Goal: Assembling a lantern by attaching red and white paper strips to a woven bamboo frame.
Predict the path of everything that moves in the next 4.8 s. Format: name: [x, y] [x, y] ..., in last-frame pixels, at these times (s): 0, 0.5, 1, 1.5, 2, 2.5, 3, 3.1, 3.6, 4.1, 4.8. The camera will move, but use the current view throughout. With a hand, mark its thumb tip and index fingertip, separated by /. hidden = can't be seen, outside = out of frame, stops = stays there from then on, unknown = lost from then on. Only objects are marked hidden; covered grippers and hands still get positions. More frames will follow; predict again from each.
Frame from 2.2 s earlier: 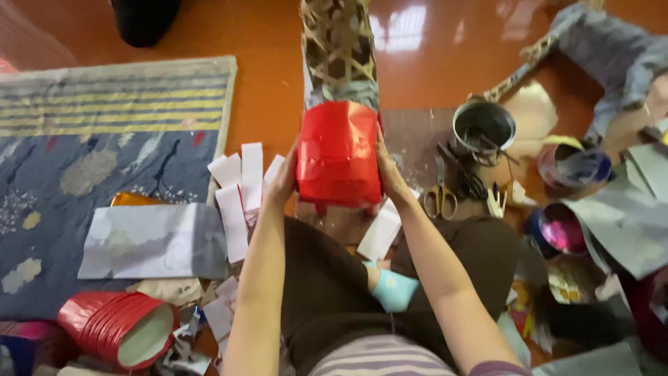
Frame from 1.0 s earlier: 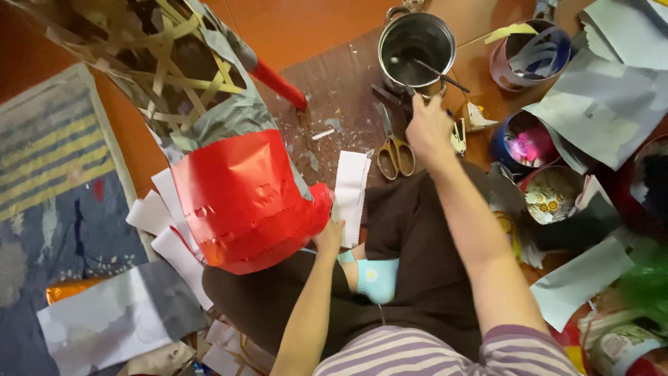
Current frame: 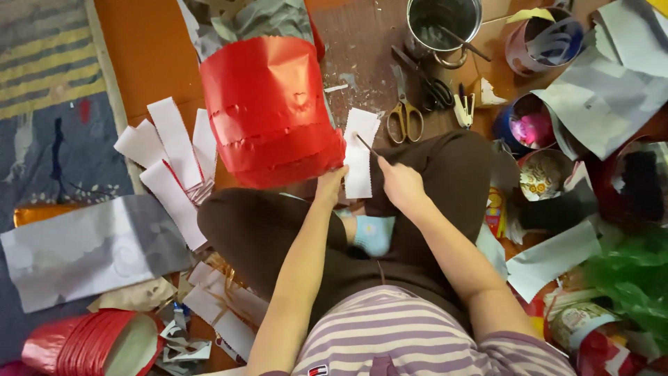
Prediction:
woven bamboo frame with red paper covering: [261, 68] [261, 68] [261, 68] [261, 68] [261, 68] [261, 68] [261, 68] [261, 68] [261, 68] [261, 68] outside
red and white paper strip: [359, 153] [357, 147] [354, 141] [353, 153] [349, 152] [354, 152] [356, 149] [356, 147] [346, 184] [220, 25] [236, 21]
thin dark glue brush: [369, 147] [383, 174] [374, 201] [360, 134] [357, 129] [433, 63] hidden hidden hidden hidden hidden
left hand: [349, 163]/[336, 160] [356, 173]/[343, 156] [339, 156]/[342, 157] [350, 173]/[346, 171] [339, 185]/[328, 162] [340, 187]/[351, 175] [348, 183]/[357, 170] [356, 177]/[362, 166] [322, 214]/[316, 212] [150, 46]/[154, 50] [168, 54]/[179, 27]
right hand: [390, 177]/[379, 160] [400, 198]/[392, 186] [399, 234]/[392, 219] [372, 164]/[367, 148] [370, 162]/[364, 143] [432, 93]/[433, 78] [381, 174]/[374, 144] [372, 182]/[364, 148] [385, 151]/[383, 144] outside/[310, 4] [292, 17]/[289, 33]

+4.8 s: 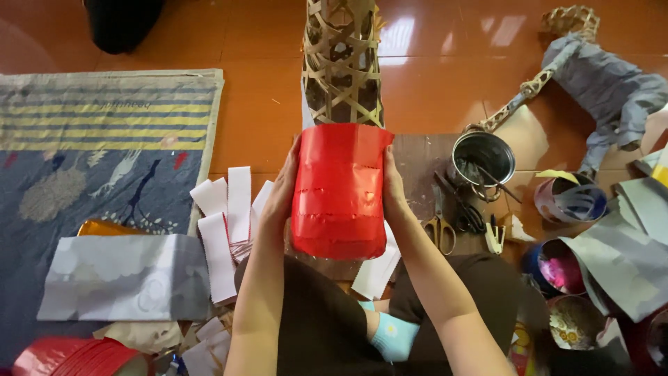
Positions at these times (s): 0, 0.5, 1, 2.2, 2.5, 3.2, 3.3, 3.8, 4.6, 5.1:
woven bamboo frame with red paper covering: [341, 127] [346, 128] [342, 129] [324, 141] [325, 119] stops
red and white paper strip: [343, 143] [341, 147] [337, 148] [320, 122] stops
red and white paper strip: [376, 269] [376, 269] [376, 269] [376, 269] [380, 233] [379, 237] [376, 237] [378, 230] stops
thin dark glue brush: hidden hidden hidden hidden hidden [467, 161] [457, 176] [447, 196] [384, 224] [390, 286]
left hand: [291, 152]/[300, 136] [302, 148]/[309, 140] [300, 146]/[306, 141] [337, 251]/[332, 243] [363, 263]/[355, 251] [363, 255]/[356, 251] [362, 250]/[357, 250] [372, 249]/[366, 247] [370, 258]/[369, 253] [363, 246]/[362, 248]
right hand: [382, 149]/[371, 155] [392, 148]/[396, 127] [377, 166]/[372, 150] [349, 233]/[349, 206] [362, 242]/[362, 235] [462, 195]/[466, 179] [454, 201]/[458, 187] [448, 215]/[442, 208] [397, 258]/[392, 241] [404, 318]/[401, 305]

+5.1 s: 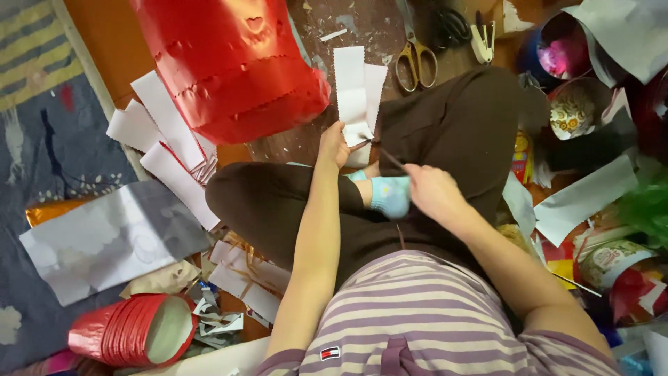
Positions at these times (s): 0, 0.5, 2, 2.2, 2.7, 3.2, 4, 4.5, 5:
woven bamboo frame with red paper covering: [224, 42] [224, 42] [224, 42] [224, 42] [224, 42] [224, 42] outside outside outside
red and white paper strip: [352, 96] [352, 97] [356, 102] [354, 97] [372, 96] outside outside outside outside
thin dark glue brush: [389, 157] [380, 97] outside outside outside stops
left hand: [345, 118]/[346, 121] [348, 123]/[348, 125] [353, 144]/[355, 137] [359, 137]/[352, 137] [366, 100]/[371, 97] outside outside outside [141, 71]/[157, 63]
right hand: [413, 180]/[407, 168] [409, 135]/[398, 111] [429, 1]/outside outside [397, 101]/[378, 74] outside outside outside outside

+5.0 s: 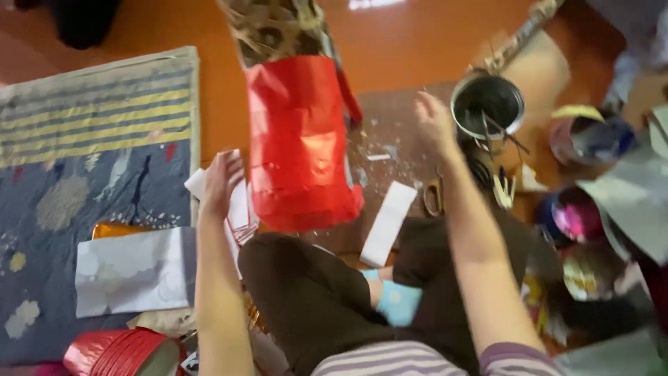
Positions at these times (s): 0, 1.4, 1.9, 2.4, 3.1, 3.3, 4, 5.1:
red and white paper strip: [388, 223] [388, 202] [385, 207] [379, 200] [377, 203] [379, 207] [380, 210] [382, 214]
thin dark glue brush: [486, 131] [458, 171] [390, 192] [388, 255] [405, 229] [392, 197] [400, 193] [481, 134]
left hand: [223, 157]/[236, 151] [370, 218]/[368, 217] [374, 215]/[372, 216] [369, 215]/[373, 218] [367, 216]/[371, 218] [372, 217]/[376, 220] [373, 221]/[372, 224] [377, 224]/[371, 227]
right hand: [418, 108]/[417, 98] [459, 186]/[451, 181] [416, 218]/[406, 207] [412, 287]/[409, 273] [429, 274]/[422, 248] [409, 230]/[401, 214] [415, 225]/[406, 210] [388, 259]/[378, 251]

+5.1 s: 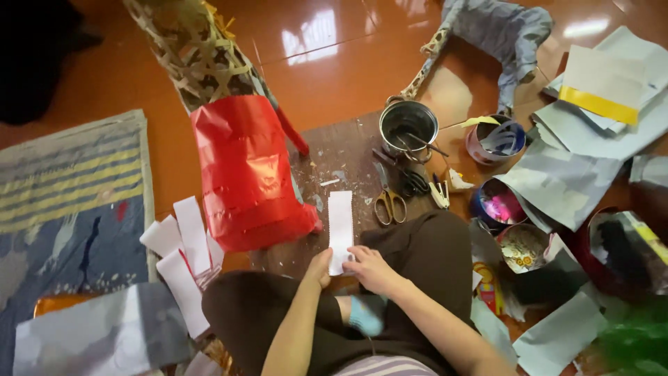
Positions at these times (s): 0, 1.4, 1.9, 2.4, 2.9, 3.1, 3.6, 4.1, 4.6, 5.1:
woven bamboo frame with red paper covering: [232, 113] [232, 113] [232, 113] [232, 113] [232, 113] [232, 113] [237, 104] [244, 104] [252, 111] [248, 111]
red and white paper strip: [340, 230] [345, 245] [350, 275] [373, 284] [338, 292] [330, 290] [313, 281] [319, 276] stops
left hand: [339, 243]/[335, 249] [333, 285]/[335, 276] [346, 304]/[348, 296] [370, 315]/[373, 307] [333, 302]/[319, 278] [320, 281]/[315, 280] [300, 266]/[297, 267] [305, 262]/[301, 260] stops
right hand: [353, 272]/[343, 266] [367, 241]/[361, 237] [392, 259]/[391, 256] [409, 263]/[410, 260] [339, 279]/[339, 278] [322, 277]/[325, 272] [313, 238]/[305, 217] [311, 232]/[304, 211] [321, 241]/[315, 228] [315, 244]/[315, 232]

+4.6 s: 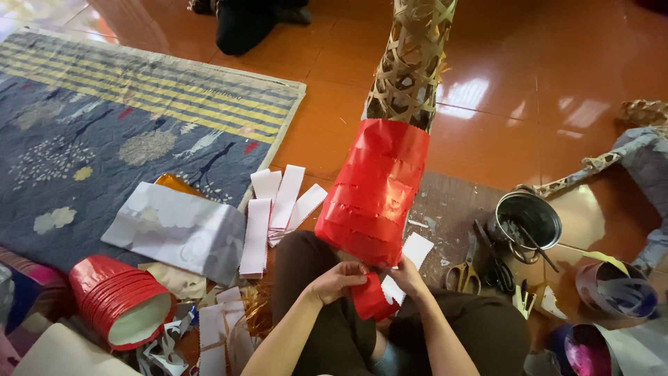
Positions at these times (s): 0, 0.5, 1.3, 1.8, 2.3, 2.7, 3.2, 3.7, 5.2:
left hand: [369, 278]/[367, 276] [368, 276]/[366, 273] [362, 275]/[358, 272] [351, 279]/[349, 277] [346, 284]/[347, 280] stops
right hand: [380, 267]/[381, 254] [376, 266]/[381, 257] [391, 320]/[384, 305] [397, 312]/[398, 306] [402, 305]/[403, 307] [408, 295]/[409, 298] [421, 286]/[421, 288] [423, 286]/[422, 286] [428, 284]/[428, 291]

